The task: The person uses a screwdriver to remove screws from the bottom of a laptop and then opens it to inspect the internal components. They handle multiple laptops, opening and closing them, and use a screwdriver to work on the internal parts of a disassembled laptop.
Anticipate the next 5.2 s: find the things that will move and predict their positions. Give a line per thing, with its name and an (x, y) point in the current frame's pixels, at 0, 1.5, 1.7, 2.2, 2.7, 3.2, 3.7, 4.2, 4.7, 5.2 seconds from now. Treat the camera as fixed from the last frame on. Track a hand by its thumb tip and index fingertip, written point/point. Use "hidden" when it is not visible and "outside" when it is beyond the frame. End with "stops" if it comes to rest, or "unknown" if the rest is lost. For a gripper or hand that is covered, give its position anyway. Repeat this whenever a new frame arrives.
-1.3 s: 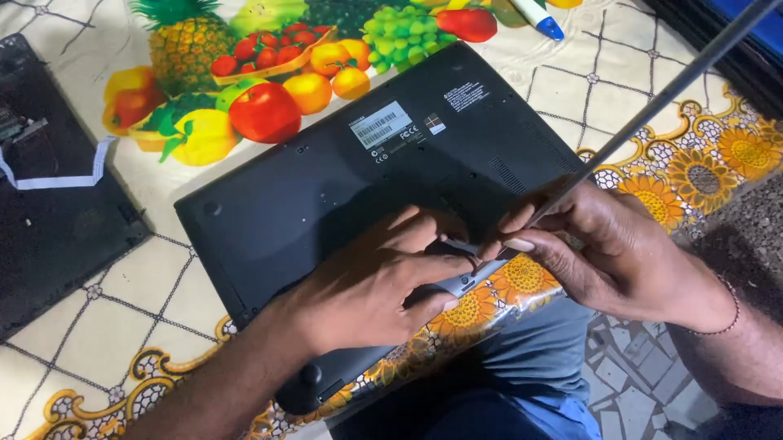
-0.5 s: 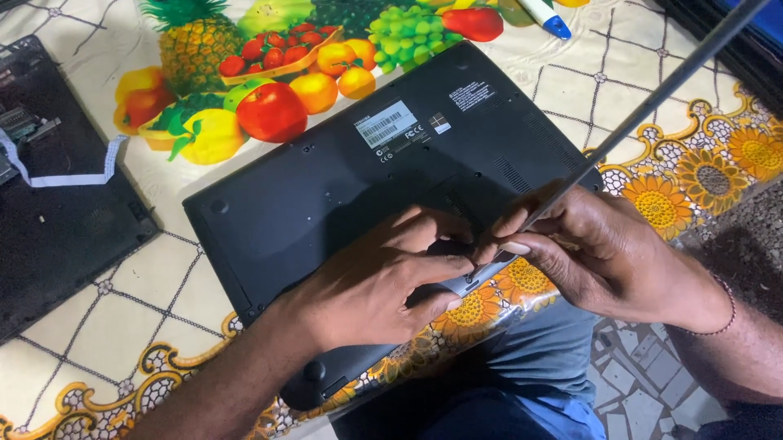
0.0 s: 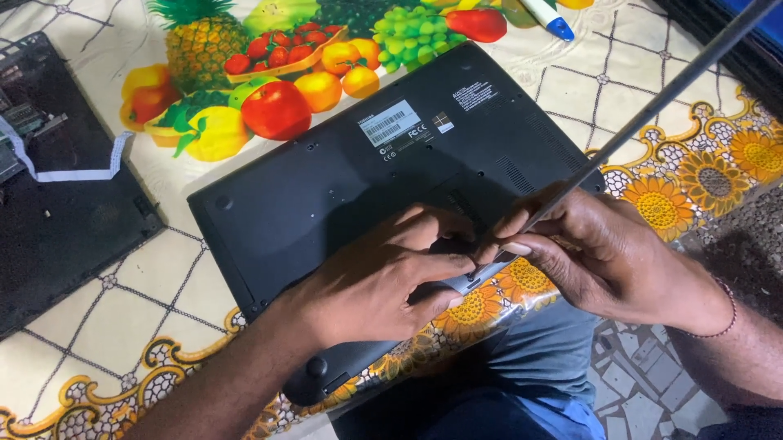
long screwdriver with red handle: (683, 79) (731, 161) (768, 141) (741, 131) (733, 175) (769, 136) outside outside outside (605, 80)
left hand: (448, 296)/(478, 271) (460, 275)/(484, 274) (498, 295)/(499, 262) (495, 277)/(471, 279) (496, 291)/(475, 276) (487, 277)/(485, 269) (479, 281)/(479, 273) (480, 276)/(503, 265) (487, 311)/(493, 225) (503, 320)/(511, 243)
right hand: (523, 254)/(504, 233) (568, 264)/(527, 241) (536, 258)/(522, 238) (546, 245)/(540, 228) (542, 270)/(540, 243) (537, 258)/(540, 247) (544, 277)/(537, 263) (582, 287)/(523, 271) (747, 33)/(705, 64) (600, 108)/(623, 110)

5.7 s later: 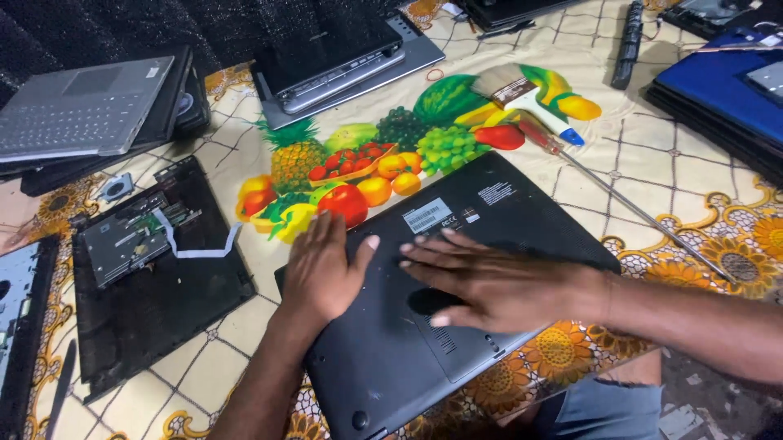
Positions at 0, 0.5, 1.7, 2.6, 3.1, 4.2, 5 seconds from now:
long screwdriver with red handle: (618, 197) (603, 174) (647, 160) stops
paintbrush with white and blue handle: (526, 101) (526, 101) (447, 100) (564, 102) (321, 271) hidden (614, 176)
left hand: (373, 239)/(339, 212) (313, 233)/(297, 252) (307, 218)/(307, 238) (336, 228)/(342, 217) (265, 198)/(314, 219) (335, 235)/(331, 229) (330, 236)/(303, 261)
right hand: (434, 325)/(399, 264) (599, 186)/(599, 178) (485, 49)/(478, 33) (539, 139)/(548, 124) (327, 292)/(336, 288) outside (593, 187)/(637, 180)

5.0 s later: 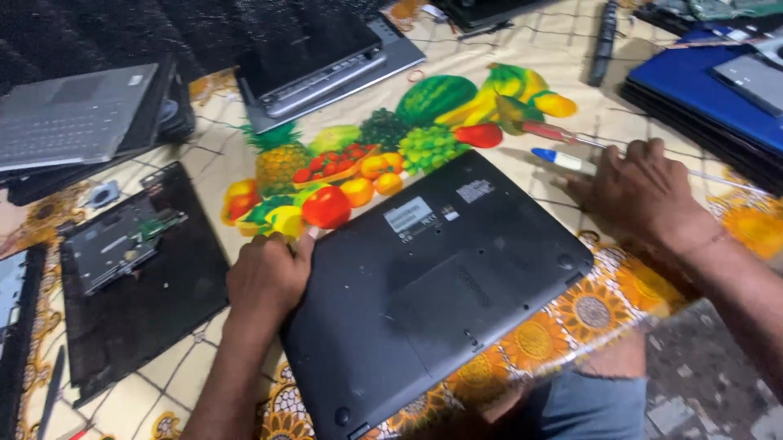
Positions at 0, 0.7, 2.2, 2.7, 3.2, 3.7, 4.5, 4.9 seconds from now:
gray Toshiba laptop with black underside: (428, 287) (425, 277) (443, 222) (418, 234) (423, 240) (415, 235) stops
paintbrush with white and blue handle: (587, 169) (613, 184) stops
left hand: (312, 234)/(287, 259) (301, 224)/(280, 274) (309, 331)/(296, 297) (319, 347)/(324, 298) (328, 360)/(332, 306) (340, 360)/(336, 307) (345, 360)/(322, 304) (351, 352)/(310, 287)
right hand: (565, 179)/(608, 172) (541, 325)/(528, 221) (547, 191)/(517, 147) (589, 240)/(520, 201) (573, 228)/(519, 201) (555, 226)/(515, 198) (563, 294)/(611, 255) (516, 256)/(465, 263)

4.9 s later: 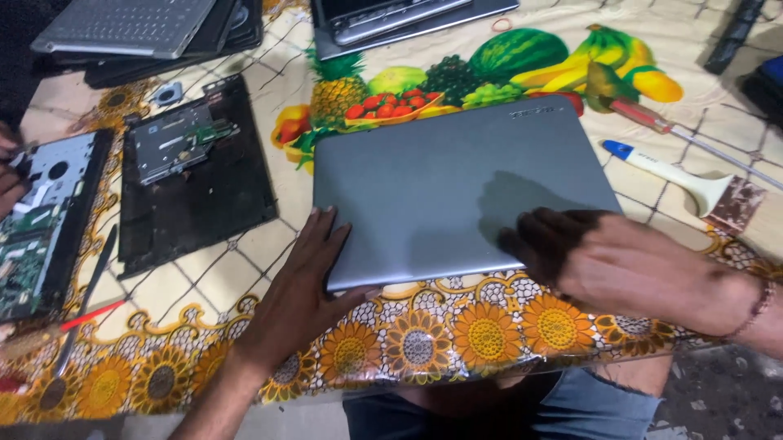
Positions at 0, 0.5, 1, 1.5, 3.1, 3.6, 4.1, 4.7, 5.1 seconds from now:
gray Toshiba laptop with black underside: (462, 196) (462, 197) (464, 197) (470, 188) (456, 155) (456, 158) (455, 164) (446, 161) (445, 155)
left hand: (371, 292)/(345, 221) (374, 293)/(345, 224) (373, 291)/(319, 205) (368, 280)/(284, 200) (359, 273)/(330, 226) (358, 273)/(329, 226) (348, 257)/(328, 233) (320, 170)/(331, 158) (322, 179)/(329, 161)
right hand: (566, 240)/(507, 234) (521, 246)/(462, 227) (538, 246)/(471, 217) (520, 241)/(463, 218) unknown

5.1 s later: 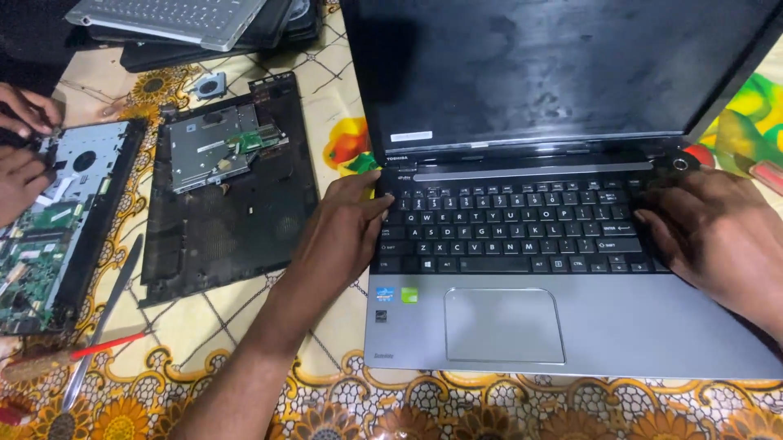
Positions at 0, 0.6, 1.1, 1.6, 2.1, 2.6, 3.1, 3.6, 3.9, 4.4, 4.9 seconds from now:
gray Toshiba laptop with black underside: (544, 214) (544, 214) (544, 214) (544, 214) (548, 223) (542, 222) (541, 218) (542, 222) (537, 223) (541, 225) (540, 230)
left hand: (383, 217)/(393, 196) (459, 278)/(417, 208) (458, 281)/(422, 214) (420, 240)/(398, 204) (410, 220)/(381, 194) (393, 205)/(375, 199) (392, 204)/(378, 223) (406, 212)/(390, 217) (397, 209)/(381, 210) (401, 212)/(388, 216) (408, 218)/(387, 203)
right hand: (643, 216)/(640, 198) (579, 281)/(632, 211) (653, 207)/(682, 195) (667, 206)/(674, 161) (673, 208)/(678, 166) (674, 198)/(679, 157) (678, 190)/(682, 163) (703, 183)/(678, 166) (723, 185)/(680, 163) (705, 206)/(684, 154) (677, 164)/(708, 91)

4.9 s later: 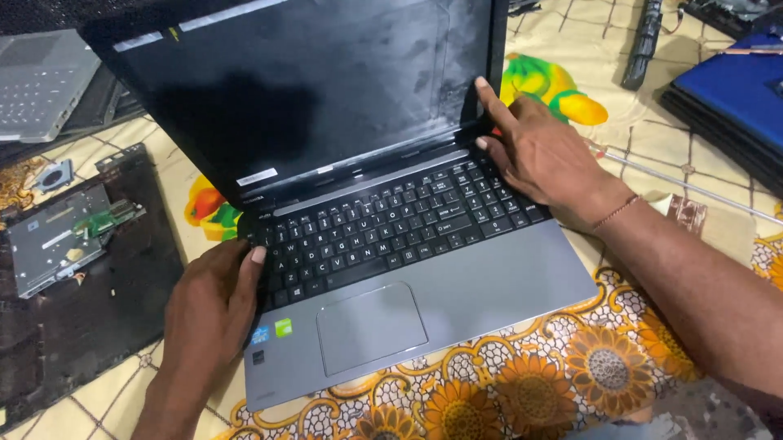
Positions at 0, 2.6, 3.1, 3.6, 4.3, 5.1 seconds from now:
gray Toshiba laptop with black underside: (385, 226) hidden (390, 218) (419, 244) (403, 256) (372, 268)
right hand: (481, 142)/(481, 80) (508, 122)/(508, 120) unknown

